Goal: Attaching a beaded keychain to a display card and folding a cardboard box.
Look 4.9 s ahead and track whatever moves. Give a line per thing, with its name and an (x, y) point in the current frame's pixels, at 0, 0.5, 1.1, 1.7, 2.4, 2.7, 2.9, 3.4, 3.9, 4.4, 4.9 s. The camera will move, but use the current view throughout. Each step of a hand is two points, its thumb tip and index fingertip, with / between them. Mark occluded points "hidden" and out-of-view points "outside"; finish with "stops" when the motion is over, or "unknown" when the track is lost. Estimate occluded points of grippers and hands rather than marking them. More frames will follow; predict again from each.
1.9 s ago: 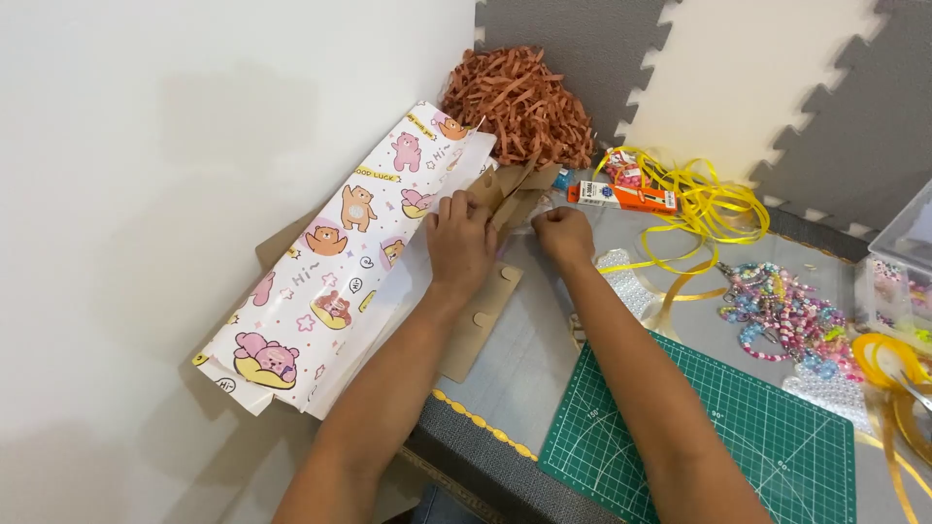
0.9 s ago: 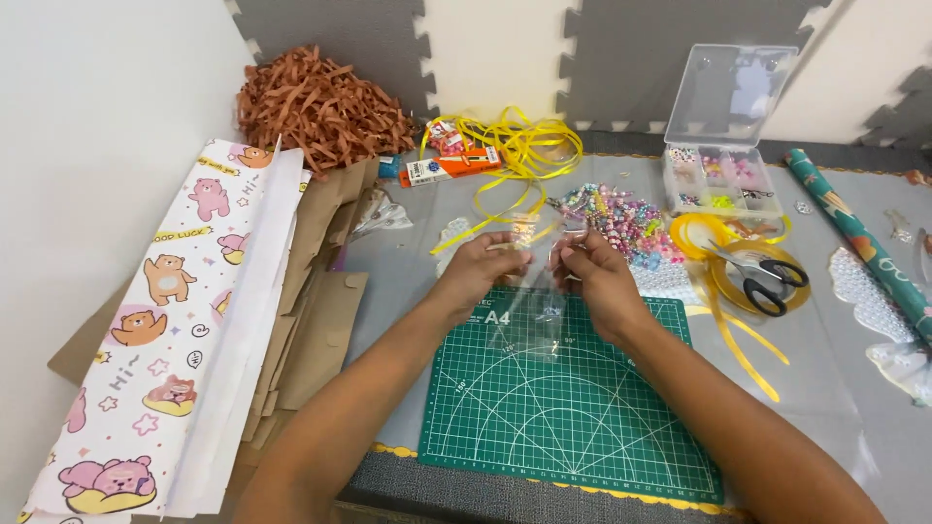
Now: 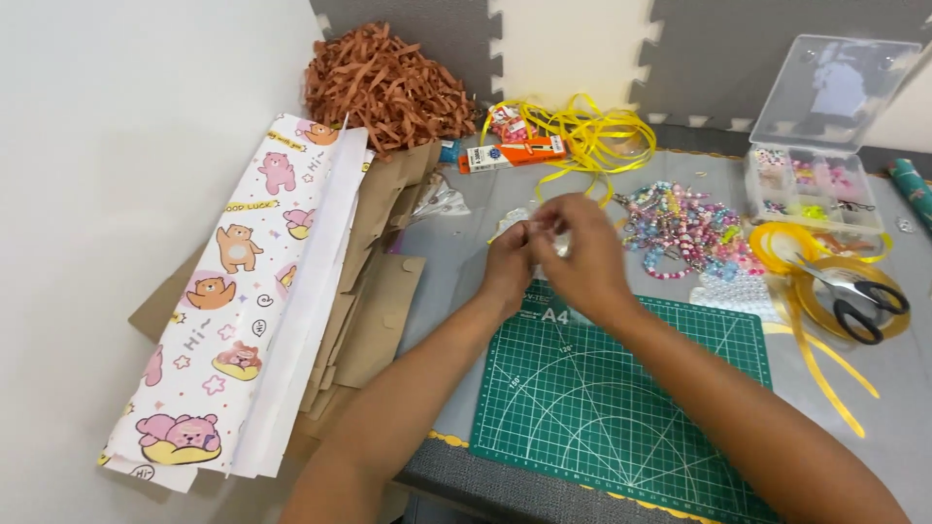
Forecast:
clear plastic sleeve: (550, 247) (537, 233) (534, 237) (537, 252) (530, 225) (544, 229) stops
pastel phone strap display card: hidden (408, 247) (407, 240) (523, 161) (633, 277) (635, 278) (625, 282) (606, 296) (616, 332) stops
left hand: (547, 227)/(551, 230) (522, 211)/(518, 206) (522, 217)/(522, 212) (518, 209)/(524, 208) (506, 211)/(502, 195) (612, 249)/(598, 226) (615, 278)/(614, 275) (614, 254)/(611, 260) (621, 283)/(621, 297) (630, 290)/(623, 296) (619, 290)/(620, 292)
right hand: (532, 230)/(538, 217) (426, 228)/(429, 231) (412, 196)/(422, 201) (557, 186)/(544, 169) (654, 304)/(644, 290) (658, 300)/(646, 287) (654, 299)/(641, 286) (633, 311)/(633, 299) (622, 285)/(624, 290) (625, 288)/(627, 296) (632, 288)/(624, 290)

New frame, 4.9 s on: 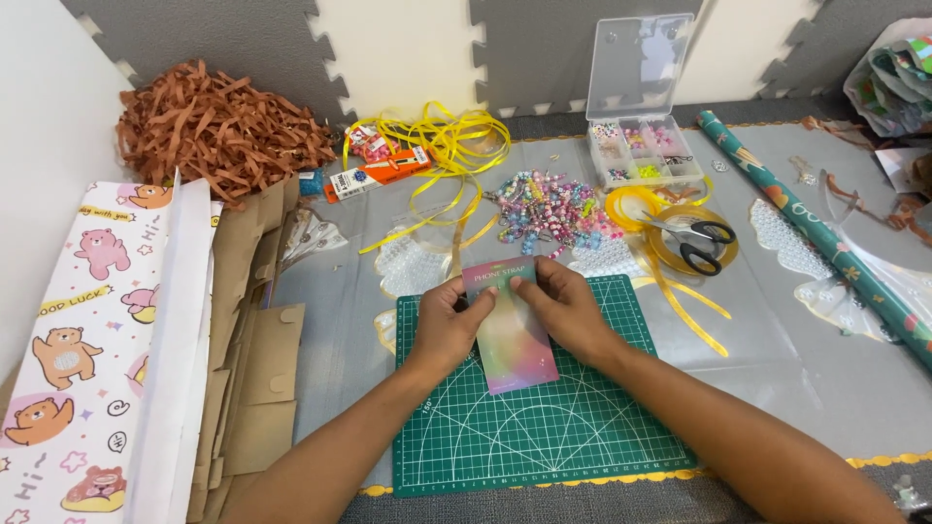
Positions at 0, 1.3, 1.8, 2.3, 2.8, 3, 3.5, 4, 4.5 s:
pastel phone strap display card: (511, 325) (457, 255) (500, 297) stops
beaded keychain with metal clasp: hidden (515, 205) (521, 194) (444, 240) (447, 251) (437, 252) (437, 248) (446, 231) (455, 253)
left hand: (500, 289)/(503, 289) (419, 250)/(384, 219) (477, 279)/(436, 228) (449, 247)/(408, 216) (409, 237)/(415, 237) (407, 233)/(413, 235) (409, 236)/(427, 226) (453, 260)/(447, 247) (435, 243)/(438, 227)
right hand: (514, 282)/(508, 285) (522, 176)/(523, 174) (540, 161)/(531, 143) (439, 221)/(436, 204) (448, 210)/(441, 224) (429, 240)/(425, 229) (440, 231)/(438, 221) (455, 204)/(461, 192) (446, 240)/(444, 214)

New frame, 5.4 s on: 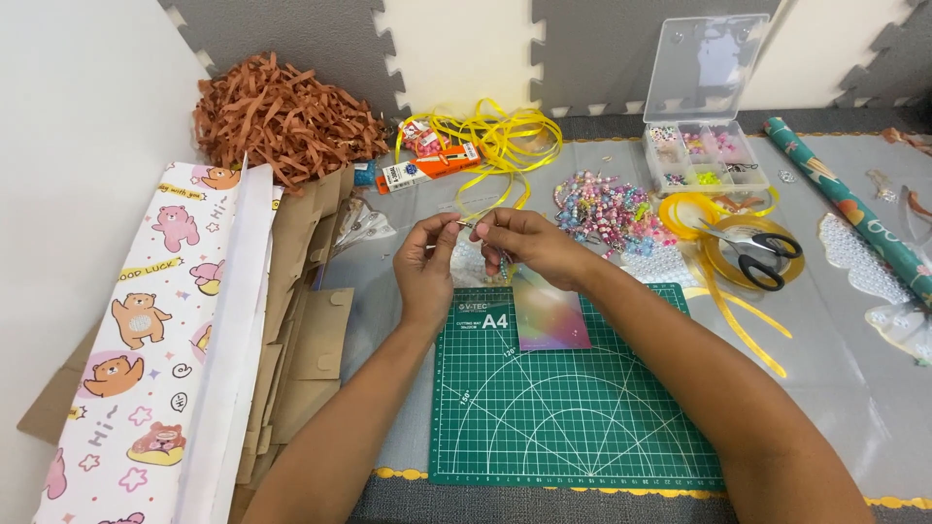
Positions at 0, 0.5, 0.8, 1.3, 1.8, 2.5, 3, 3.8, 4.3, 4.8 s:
beaded keychain with metal clasp: (498, 259) (506, 254) (512, 277) (507, 267) (498, 251) (497, 251) (496, 244) (491, 250) (528, 200) (595, 276)
left hand: (454, 222)/(457, 213) (471, 229)/(474, 213) (473, 228)/(479, 225) (465, 223)/(473, 214) (462, 222)/(467, 221) (464, 227)/(461, 217) (465, 223)/(460, 214) (467, 226)/(466, 217) (493, 243)/(493, 231) (574, 249)/(571, 243)
right hand: (477, 229)/(477, 242) (497, 224)/(489, 238) (483, 221)/(470, 271) (483, 225)/(482, 246) (478, 242)/(474, 217) (477, 249)/(471, 224) (475, 242)/(470, 219) (478, 249)/(476, 228) (530, 178)/(532, 157) (591, 267)/(596, 249)

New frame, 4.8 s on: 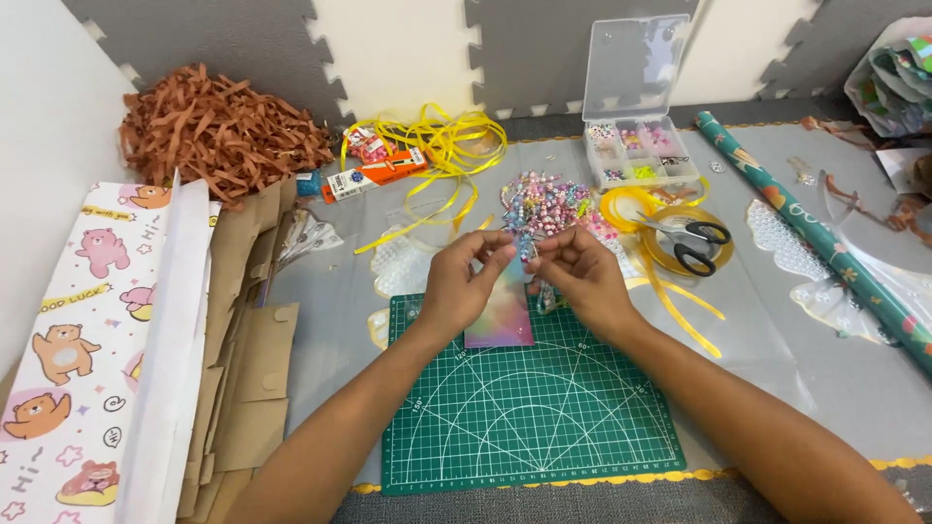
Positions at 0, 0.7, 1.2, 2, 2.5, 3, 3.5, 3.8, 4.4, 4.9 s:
pastel phone strap display card: (498, 298) (498, 298) (498, 298) (498, 298) (498, 298) (498, 298) (498, 298) (495, 297) (522, 279) (536, 275)
beaded keychain with metal clasp: (536, 274) (553, 312) (557, 331) (548, 335) (547, 293) (537, 300) (534, 305) (523, 307) (540, 293) (556, 294)
left hand: (513, 249)/(511, 243) (535, 273)/(542, 269) (540, 287)/(549, 284) (536, 287)/(542, 295) (523, 261)/(527, 270) (525, 264)/(530, 274) (474, 245)/(476, 235) (473, 273)/(462, 247) (513, 253)/(516, 249) (527, 264)/(529, 247)
right hand: (532, 265)/(536, 247) (548, 272)/(536, 337) (555, 292)/(562, 340) (545, 296)/(541, 337) (531, 300)/(534, 270) (533, 305)/(540, 279) (540, 289)/(543, 266) (529, 299)/(531, 277) (541, 275)/(547, 255) (551, 277)/(559, 257)

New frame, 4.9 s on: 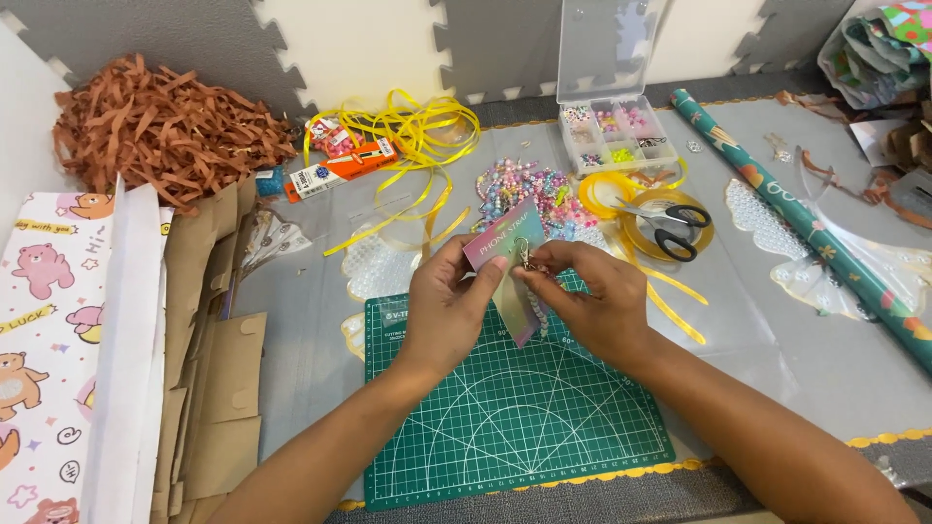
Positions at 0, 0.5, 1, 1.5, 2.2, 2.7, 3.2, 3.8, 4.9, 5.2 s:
pastel phone strap display card: (513, 272) (519, 263) (512, 271) (509, 270) (514, 260) (507, 259) (498, 263) (524, 250) (527, 255) (525, 261)
beaded keychain with metal clasp: (534, 291) (532, 277) (516, 299) (519, 294) (518, 293) (511, 289) (499, 292) (520, 279) (520, 282) (523, 287)
left hand: (503, 262)/(505, 243) (511, 262)/(514, 250) (500, 261)/(504, 242) (486, 253)/(492, 239) (511, 278)/(478, 222) (510, 281)/(499, 258) (509, 278)/(492, 252) (532, 319)/(521, 287) (392, 226)/(372, 216) (377, 199)/(373, 196)
right hand: (529, 273)/(536, 252) (529, 274)/(540, 260) (522, 283)/(533, 264) (520, 283)/(527, 249) (532, 259)/(526, 262) (506, 271)/(507, 253) (515, 271)/(509, 249) (535, 239)/(537, 230) (509, 257)/(518, 232) (506, 263)/(518, 239)

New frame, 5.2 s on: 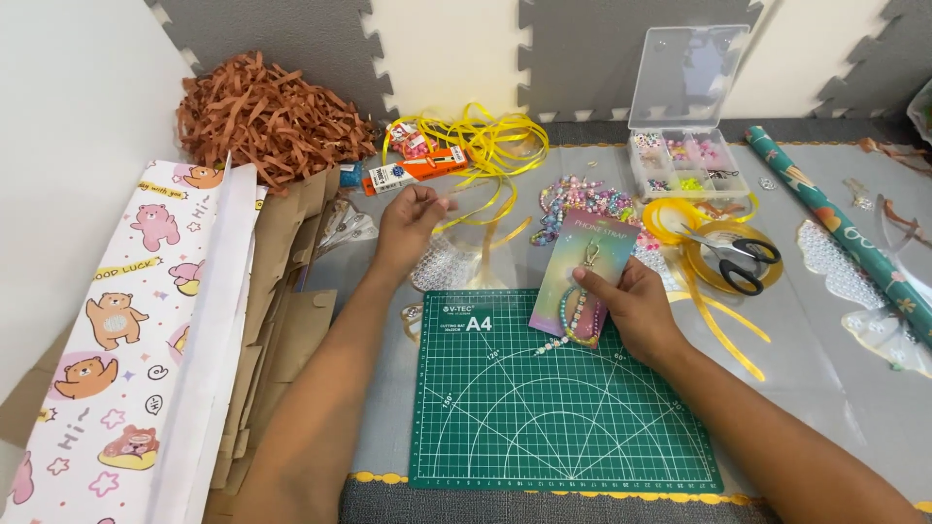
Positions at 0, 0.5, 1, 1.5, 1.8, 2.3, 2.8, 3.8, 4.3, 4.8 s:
clear plastic sleeve: (459, 237) (491, 222) (563, 284) (574, 288) (520, 249) (517, 254) (514, 244) (541, 294) (540, 284) (542, 280)
pastel phone strap display card: (582, 277) (566, 305) (568, 307) (568, 307) (568, 307) (567, 303) (622, 251) (644, 131) (621, 129) (634, 118)
beaded keychain with metal clasp: (578, 301) (565, 326) (567, 326) (567, 326) (567, 326) (572, 322) (610, 276) (604, 172) (589, 177) (601, 170)
left hand: (447, 201)/(443, 198) (484, 202)/(485, 182) (557, 290)/(577, 260) (568, 303)/(578, 274) (514, 255)/(517, 228) (517, 252)/(519, 222) (519, 243)/(511, 195) (551, 287)/(553, 239) (552, 272)/(548, 219) (555, 265)/(549, 214)
right hand: (567, 275)/(579, 254) (568, 279)/(626, 219) (579, 308)/(574, 276) (605, 265)/(595, 258) (623, 246)/(631, 257) (586, 282)/(598, 272) (653, 223)/(641, 210) (692, 113)/(692, 96) (666, 110)/(670, 98) (683, 106)/(686, 95)

